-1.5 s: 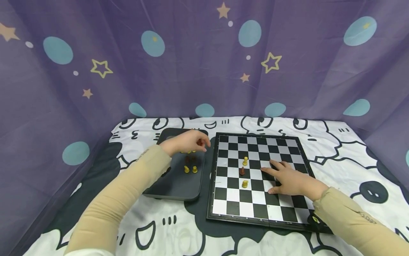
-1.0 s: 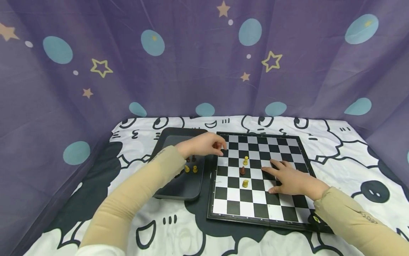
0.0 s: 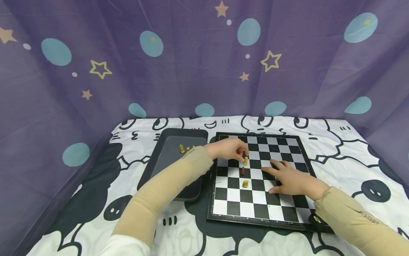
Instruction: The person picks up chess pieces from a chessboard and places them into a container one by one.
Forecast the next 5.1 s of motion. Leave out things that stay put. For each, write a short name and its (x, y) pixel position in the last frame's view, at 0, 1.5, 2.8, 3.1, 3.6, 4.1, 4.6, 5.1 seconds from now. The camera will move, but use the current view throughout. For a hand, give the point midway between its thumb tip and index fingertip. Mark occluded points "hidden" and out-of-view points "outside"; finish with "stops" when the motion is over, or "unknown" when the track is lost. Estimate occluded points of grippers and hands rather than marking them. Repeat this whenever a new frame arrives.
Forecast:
yellow chess piece: (246, 161) (247, 161) (245, 163) (243, 163) (237, 159) (228, 157) (210, 156) (193, 153)
left hand: (242, 159) (244, 160) (242, 161) (240, 162) (235, 158) (225, 157) (208, 155) (190, 152)

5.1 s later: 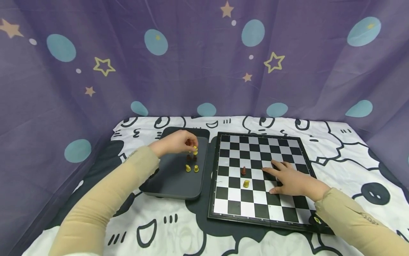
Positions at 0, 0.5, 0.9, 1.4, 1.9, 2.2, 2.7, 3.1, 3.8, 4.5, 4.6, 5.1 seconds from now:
yellow chess piece: (196, 151) (185, 153) stops
left hand: (192, 150) (182, 152) (179, 154) (179, 156) (178, 155) (179, 154) (182, 151) (190, 151) (206, 155) (227, 158) (229, 158) (236, 164)

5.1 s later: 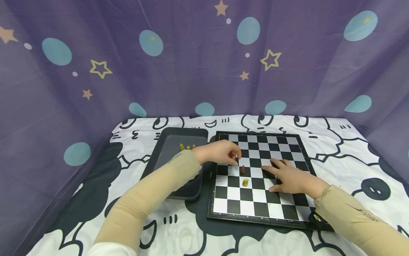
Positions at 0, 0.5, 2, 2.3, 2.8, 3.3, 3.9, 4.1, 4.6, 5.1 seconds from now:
reddish-brown chess piece: (243, 170) (243, 170) (243, 169) (242, 170) (242, 169) (244, 168) (241, 167) (238, 167) (230, 166) (223, 164)
left hand: (234, 163) (238, 169) (238, 171) (238, 171) (238, 170) (239, 168) (235, 167) (233, 168) (225, 167) (217, 165)

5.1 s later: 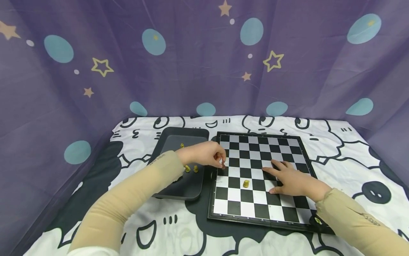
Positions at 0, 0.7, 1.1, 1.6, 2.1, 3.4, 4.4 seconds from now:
reddish-brown chess piece: (224, 165) (205, 160) (193, 160) (184, 163) (181, 168) stops
left hand: (218, 166) (200, 161) (188, 161) (179, 164) (177, 168) (175, 169) (187, 165)

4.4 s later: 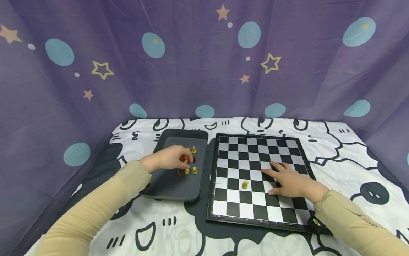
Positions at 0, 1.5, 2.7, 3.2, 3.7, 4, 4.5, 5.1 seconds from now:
left hand: (186, 166) (229, 170) (239, 182) (242, 185) (242, 185) (242, 185) (244, 184) (242, 181)

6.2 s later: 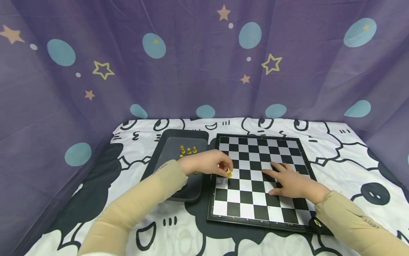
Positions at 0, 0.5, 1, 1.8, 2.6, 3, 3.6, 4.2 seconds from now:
yellow chess piece: (229, 174) (216, 168) (202, 162) (179, 153) stops
left hand: (225, 175) (212, 169) (198, 163) (174, 153) (172, 150) stops

